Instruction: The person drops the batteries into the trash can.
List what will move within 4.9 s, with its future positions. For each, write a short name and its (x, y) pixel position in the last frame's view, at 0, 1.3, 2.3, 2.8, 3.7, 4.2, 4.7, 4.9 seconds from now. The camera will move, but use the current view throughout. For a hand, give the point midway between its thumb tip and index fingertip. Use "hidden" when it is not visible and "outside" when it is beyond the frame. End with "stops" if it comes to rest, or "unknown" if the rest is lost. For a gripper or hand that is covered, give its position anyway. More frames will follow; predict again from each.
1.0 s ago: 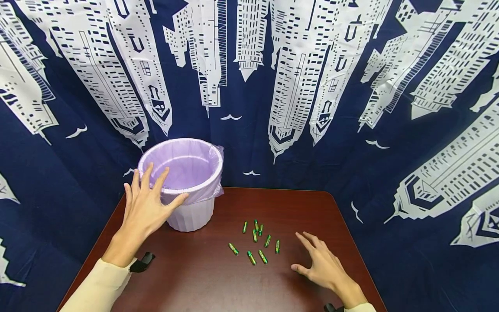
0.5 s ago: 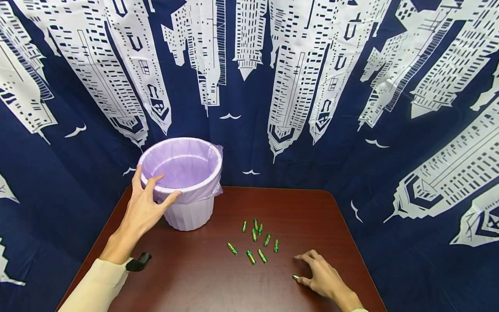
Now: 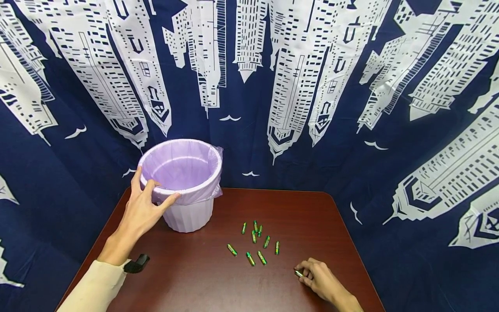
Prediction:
purple trash can with liner: (182, 185) (183, 185) (189, 199) stops
green and gold battery: (299, 274) (291, 232) (272, 196) (254, 172) (198, 168) hidden hidden hidden
left hand: (173, 193) (171, 195) (174, 214) (176, 218) (175, 218) (175, 217) (172, 202) (170, 192)
right hand: (302, 275) (295, 233) (276, 196) (257, 174) (203, 169) (206, 171) (219, 173) (226, 176)

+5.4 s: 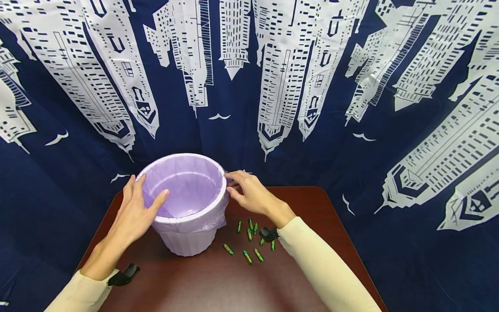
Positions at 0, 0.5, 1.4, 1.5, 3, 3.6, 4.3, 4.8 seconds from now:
green and gold battery: (228, 249) (228, 249) (228, 249) (228, 249) (230, 229) (241, 198) (233, 165) (209, 159)
right hand: (231, 183) (237, 203) (232, 251) (232, 253) (234, 228) (244, 199) (237, 165) (213, 159)

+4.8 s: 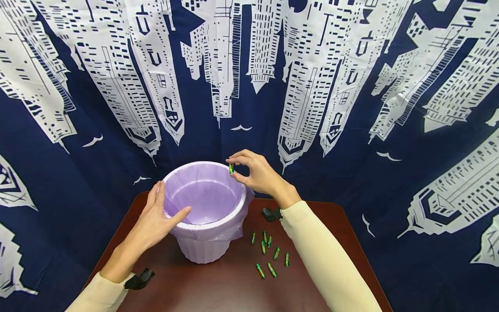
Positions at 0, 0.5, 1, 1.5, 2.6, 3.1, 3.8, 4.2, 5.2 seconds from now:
purple trash can with liner: (203, 211) (204, 211) (204, 212) (204, 212) (208, 221) stops
green and gold battery: (232, 168) (215, 169) (204, 170) (217, 220) hidden hidden hidden hidden hidden
left hand: (181, 194) (181, 194) (181, 195) (181, 196) (182, 207) stops
right hand: (235, 169) (219, 170) (207, 171) (218, 174) (274, 204) (277, 239) (265, 269) (264, 272) (265, 275)

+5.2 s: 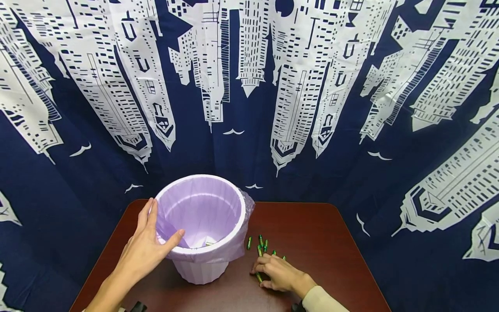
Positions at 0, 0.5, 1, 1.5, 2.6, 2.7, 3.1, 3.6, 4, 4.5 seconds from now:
green and gold battery: (259, 277) (257, 267) (260, 239) (262, 210) (222, 174) (216, 175) (202, 173) hidden hidden hidden
left hand: (175, 214) (175, 214) (175, 215) (175, 214) (174, 214) (174, 214) (174, 214) (175, 213) (175, 211) (184, 194)
right hand: (261, 279) (260, 266) (263, 238) (265, 211) (224, 176) (218, 176) (204, 176) (207, 186) (223, 186) (243, 185)

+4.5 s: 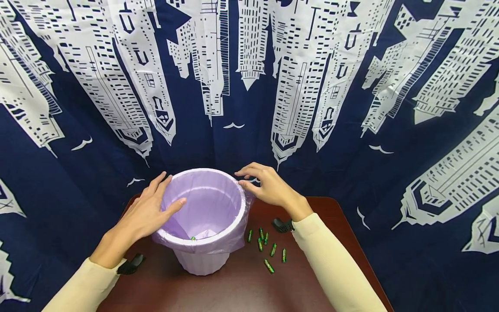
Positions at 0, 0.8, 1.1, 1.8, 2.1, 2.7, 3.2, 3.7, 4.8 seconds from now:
green and gold battery: (269, 266) (269, 266) (269, 266) (269, 266) (269, 266) (267, 265) (266, 265) (267, 264) (270, 235)
right hand: (243, 179) (272, 203) (273, 221) (274, 253) (273, 262) (270, 266) (270, 265) (269, 265) (273, 236)

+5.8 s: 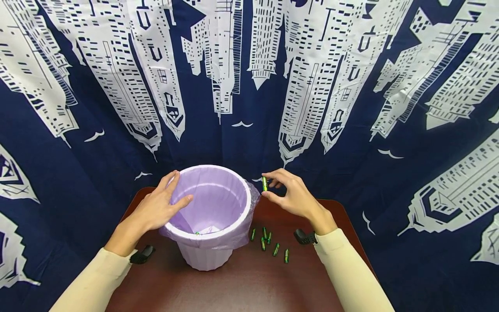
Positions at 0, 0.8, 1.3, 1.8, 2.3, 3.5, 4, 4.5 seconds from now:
green and gold battery: (264, 184) (231, 165) (209, 165) (211, 223) hidden hidden hidden hidden
right hand: (268, 185) (234, 167) (212, 168) (219, 173) (233, 175) (263, 208) (275, 226) (284, 240)

